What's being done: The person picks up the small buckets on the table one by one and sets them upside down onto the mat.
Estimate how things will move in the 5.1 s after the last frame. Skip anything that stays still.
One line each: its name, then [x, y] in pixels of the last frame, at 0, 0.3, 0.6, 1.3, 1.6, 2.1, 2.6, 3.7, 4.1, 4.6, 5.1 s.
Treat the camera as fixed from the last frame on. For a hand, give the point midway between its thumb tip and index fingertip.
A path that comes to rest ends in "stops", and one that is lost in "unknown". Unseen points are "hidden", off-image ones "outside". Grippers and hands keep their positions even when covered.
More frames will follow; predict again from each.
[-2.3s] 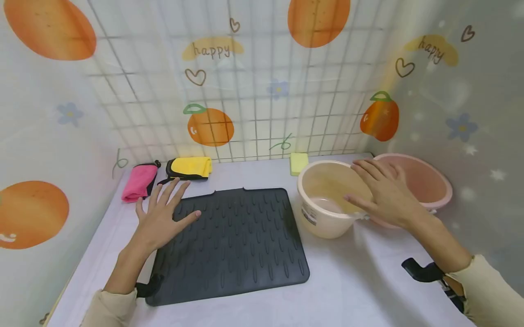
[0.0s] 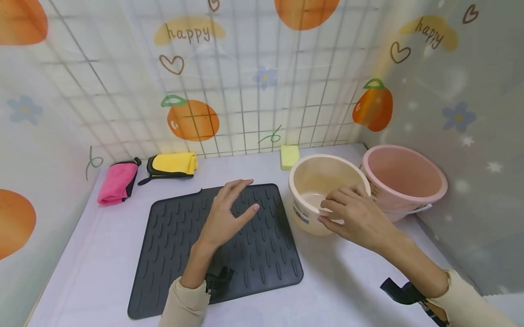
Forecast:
cream plastic bucket: [325, 194] [326, 195] [325, 195] [315, 188] [312, 186] [304, 187] [297, 190] [278, 193] [258, 192] [235, 188] [224, 190]
left hand: [253, 194] [253, 194] [252, 194] [251, 194] [251, 194] [252, 194] [252, 194] [246, 196] [230, 194] [205, 192] [196, 194]
right hand: [318, 215] [323, 217] [331, 216] [332, 204] [335, 200] [336, 197] [332, 193] [314, 200] [313, 200] [310, 207] [328, 203]

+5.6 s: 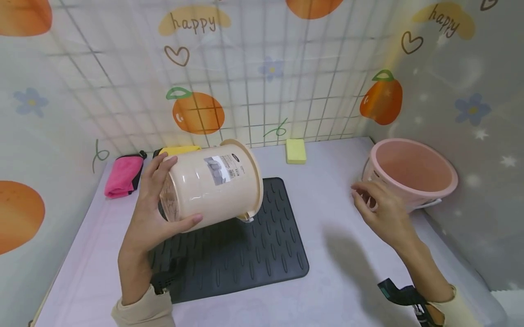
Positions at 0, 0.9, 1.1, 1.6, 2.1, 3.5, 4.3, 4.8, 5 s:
cream plastic bucket: [211, 186] [189, 195] [185, 194] [155, 197] [140, 209] [129, 214] [168, 213] [173, 214] [174, 214]
left hand: [187, 188] [170, 198] [165, 200] [132, 202] [126, 205] [132, 198] [176, 199] [184, 199] [189, 196]
right hand: [351, 193] [382, 185] [384, 186] [394, 180] [394, 182] [390, 179] [391, 186] stops

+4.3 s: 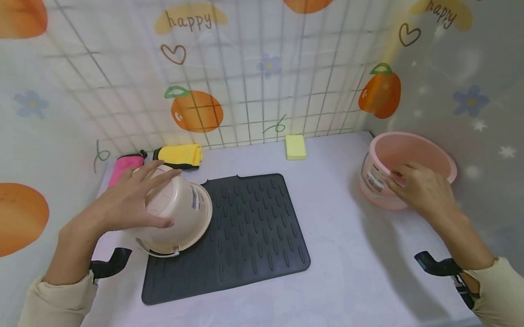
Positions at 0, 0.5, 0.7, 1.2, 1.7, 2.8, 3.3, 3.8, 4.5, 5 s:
pink plastic bucket: [407, 170] [407, 170] [406, 169] [406, 170] [391, 164] [358, 167] [349, 168] [341, 169] [329, 171] [324, 174]
left hand: [177, 197] [185, 197] [190, 193] [191, 191] [204, 188] [232, 189] [244, 188] [259, 186] [270, 185] [277, 185]
right hand: [390, 179] [390, 180] [391, 180] [398, 178] [401, 169] [385, 165] [377, 166] [371, 164] [363, 162] [358, 165]

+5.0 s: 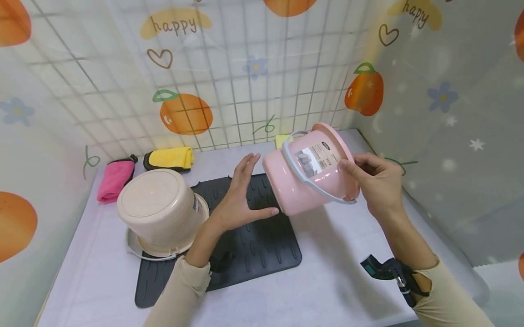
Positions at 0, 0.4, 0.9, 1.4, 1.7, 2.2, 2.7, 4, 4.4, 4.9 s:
pink plastic bucket: [310, 171] [306, 174] [298, 182] [279, 182] [263, 180] [247, 179] [239, 177] [237, 194] stops
left hand: [265, 183] [271, 186] [269, 188] [250, 184] [239, 180] [226, 176] [222, 170] [241, 179] [243, 177] [248, 175]
right hand: [342, 161] [335, 164] [330, 172] [326, 176] [328, 179] [327, 182] [327, 185] [324, 191] [321, 194] [321, 195]

